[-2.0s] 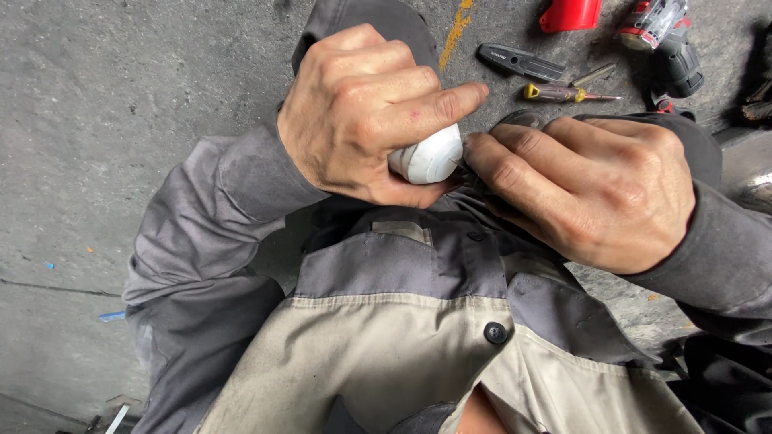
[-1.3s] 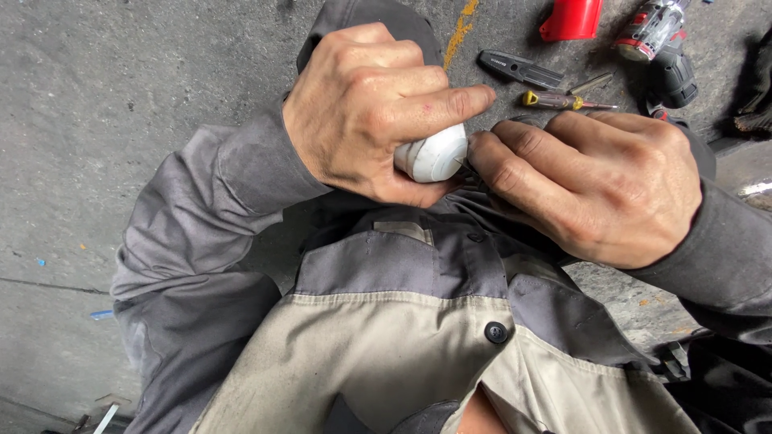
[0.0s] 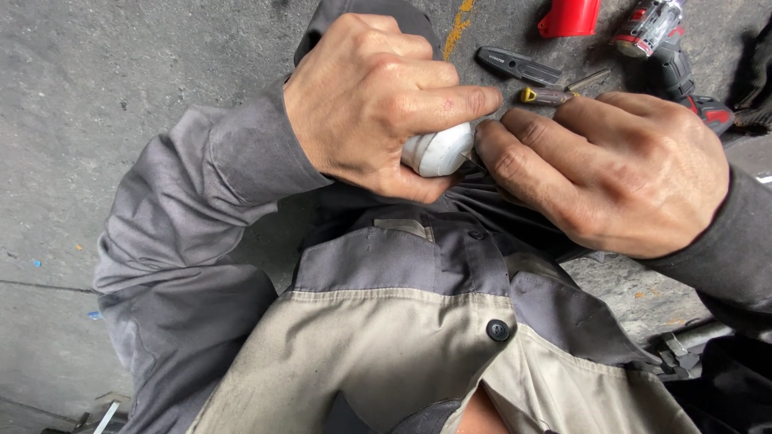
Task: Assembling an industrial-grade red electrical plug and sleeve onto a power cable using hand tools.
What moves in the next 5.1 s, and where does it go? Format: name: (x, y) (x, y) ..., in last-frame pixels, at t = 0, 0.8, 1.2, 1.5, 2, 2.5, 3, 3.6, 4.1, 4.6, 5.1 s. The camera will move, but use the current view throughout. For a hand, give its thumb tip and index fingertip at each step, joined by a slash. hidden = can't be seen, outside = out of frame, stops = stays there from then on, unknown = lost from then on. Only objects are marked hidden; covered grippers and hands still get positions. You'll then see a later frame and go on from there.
white ribbed plug sleeve: (437, 147) (445, 137) (438, 128) (444, 130) (449, 130) (456, 134) (449, 119) (461, 149) (462, 154) stops
black and red utility knife: (480, 164) (505, 163) (541, 167) (527, 164) (522, 163) (515, 162) (595, 207) (524, 178) (523, 179) (509, 176) (512, 174)
left hand: (437, 181)/(486, 99) (449, 175)/(465, 95) (446, 169)/(457, 102) (449, 163)/(455, 100) (457, 161)/(470, 98) (459, 159)/(483, 94) (480, 188)/(489, 81) (468, 164)/(491, 108) (461, 162)/(491, 111) (453, 157)/(494, 115) (458, 151)/(495, 110)
right hand: (520, 160)/(494, 125) (537, 176)/(517, 116) (524, 195)/(529, 144) (513, 187)/(521, 137) (508, 182)/(527, 143) (502, 188)/(533, 153) (561, 214)/(579, 161) (514, 200)/(523, 145) (516, 197)/(526, 146) (533, 178)/(526, 140) (517, 198)/(532, 161)

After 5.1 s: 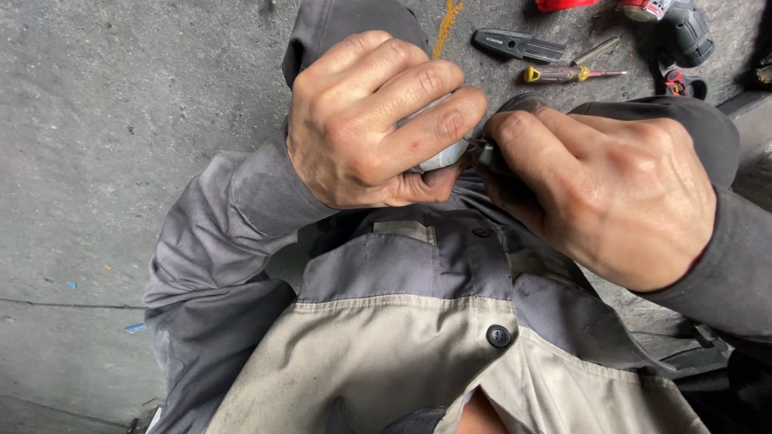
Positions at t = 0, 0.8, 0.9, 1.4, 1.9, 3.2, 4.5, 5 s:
white ribbed plug sleeve: (439, 149) (435, 140) (422, 149) (442, 168) (447, 164) (445, 165) (451, 169) (449, 161)
black and red utility knife: (497, 163) (562, 197) (562, 191) (511, 198) (504, 193) (490, 185) (499, 177) (534, 181)
left hand: (436, 144)/(464, 98) (452, 169)/(454, 89) (465, 209)/(439, 96) (457, 151)/(465, 118) (461, 142)/(461, 118) (445, 154)/(436, 121) (458, 152)/(458, 116) (454, 173)/(483, 127)
right hand: (505, 187)/(516, 147) (534, 213)/(541, 164) (524, 217)/(525, 164) (501, 222)/(500, 166) (502, 213)/(501, 160) (509, 193)/(495, 144) (487, 196)/(532, 173) (541, 187)/(536, 145)

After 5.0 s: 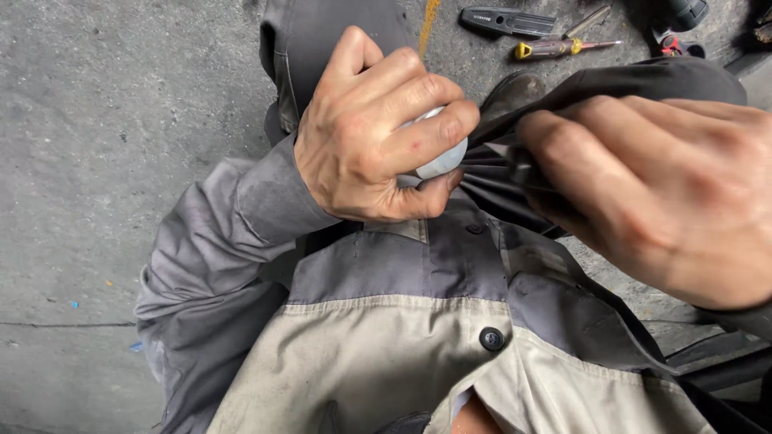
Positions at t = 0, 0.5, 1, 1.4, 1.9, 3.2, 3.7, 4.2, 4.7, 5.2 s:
white ribbed plug sleeve: (440, 154) (452, 161) (453, 170) (457, 174) (468, 161) (445, 184) (447, 188) (446, 188) (456, 184) (457, 170)
black and red utility knife: (528, 171) (525, 181) (510, 182) (509, 187) (502, 174) (592, 175) (598, 179) (575, 183) (580, 192) (541, 195)
left hand: (446, 166)/(473, 117) (457, 170)/(477, 125) (454, 184)/(482, 127) (464, 189)/(485, 129) (484, 177)/(495, 109) (448, 199)/(471, 138) (458, 208)/(461, 144) (471, 210)/(465, 139) (468, 171)/(466, 133) (480, 185)/(471, 126)
right hand: (537, 177)/(529, 133) (521, 202)/(529, 153) (512, 199)/(511, 146) (509, 202)/(510, 152) (512, 192)/(536, 166) (519, 186)/(500, 141) (524, 171)/(507, 125) (526, 168)/(508, 129) (508, 202)/(509, 146) (519, 216)/(530, 178)

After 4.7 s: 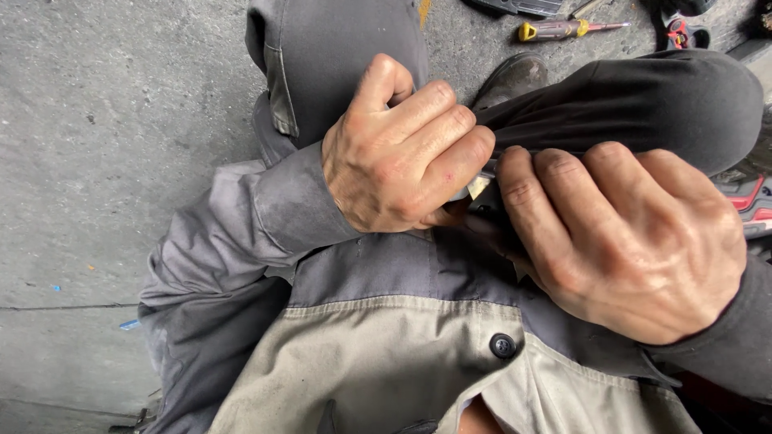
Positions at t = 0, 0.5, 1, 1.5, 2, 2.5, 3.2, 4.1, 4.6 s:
white ribbed plug sleeve: (460, 193) (461, 179) (472, 181) (471, 185) (473, 187) (465, 198) (465, 200) (473, 178) (477, 180)
black and red utility knife: (597, 205) (553, 206) (547, 223) (553, 224) (557, 223) (582, 216) (563, 218) (549, 210) (533, 207)
left hand: (473, 178)/(471, 136) (485, 194)/(478, 132) (487, 200)/(505, 124) (501, 199)/(499, 143) (491, 195)/(495, 151) (472, 210)/(481, 166) (478, 195)/(482, 162) (494, 179)/(497, 142) (491, 184)/(498, 143)
right hand: (516, 211)/(519, 151) (527, 228)/(541, 185) (515, 234)/(538, 165) (539, 221)/(530, 171) (544, 229)/(526, 167) (555, 192)/(536, 161) (535, 202)/(527, 162) (539, 237)/(552, 166) (523, 237)/(535, 175)

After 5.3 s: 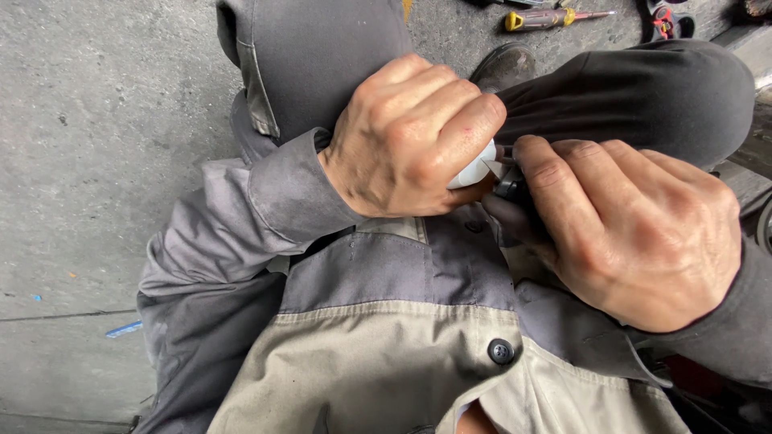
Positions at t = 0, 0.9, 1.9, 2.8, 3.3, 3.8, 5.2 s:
white ribbed plug sleeve: (473, 169) (490, 155) (493, 152) (484, 148) (479, 160) (489, 158) (477, 121)
black and red utility knife: (516, 190) (580, 189) (548, 167) (596, 202) (555, 200) (548, 197) (568, 185)
left hand: (493, 162)/(483, 121) (501, 154)/(513, 95) (492, 141)/(503, 91) (505, 150)/(510, 92) (500, 171)/(523, 112) (510, 147)/(520, 95) (526, 110)/(513, 49)
right hand: (517, 228)/(525, 141) (567, 203)/(567, 155) (539, 184)/(542, 149) (562, 207)/(570, 152) (531, 230)/(556, 149) (523, 222)/(543, 144) (578, 198)/(550, 205)

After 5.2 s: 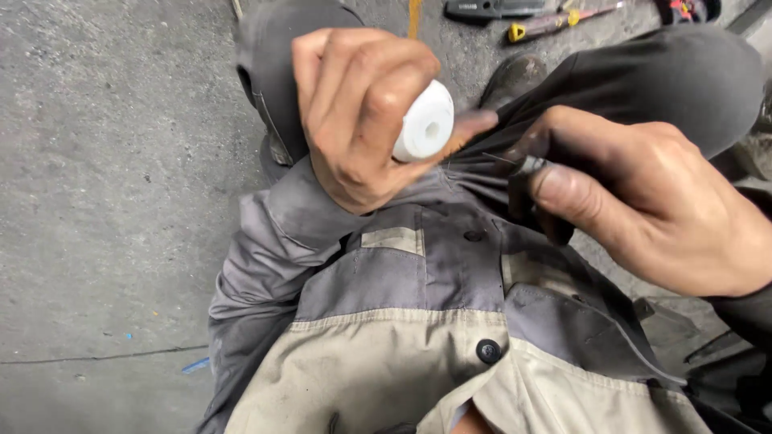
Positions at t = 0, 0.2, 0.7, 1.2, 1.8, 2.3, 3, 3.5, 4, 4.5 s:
white ribbed plug sleeve: (422, 123) (410, 130) (416, 154) (308, 62) (232, 300) (203, 331) (216, 78) (164, 52) (179, 51) (174, 19)
black and red utility knife: (538, 175) (544, 165) (553, 162) outside (573, 85) (510, 171) stops
gray power cable: (236, 8) (236, 8) (236, 8) (236, 8) (236, 8) outside hidden (299, 250) (317, 208) hidden
left hand: (472, 109)/(430, 59) (446, 117)/(422, 79) (463, 139)/(442, 103) (316, 123)/(288, 36) (141, 349)/(195, 261) (103, 378)/(143, 295) (98, 73)/(180, 5) (51, 63)/outside (56, 67)/outside (75, 32)/outside
right hand: (528, 181)/(514, 193) (499, 210)/(511, 123) (473, 215)/(467, 134) (512, 28)/outside (435, 37)/(435, 12) outside (451, 93)/(361, 93) (365, 93)/(389, 43) (363, 106)/(382, 67) (426, 125)/(365, 115)

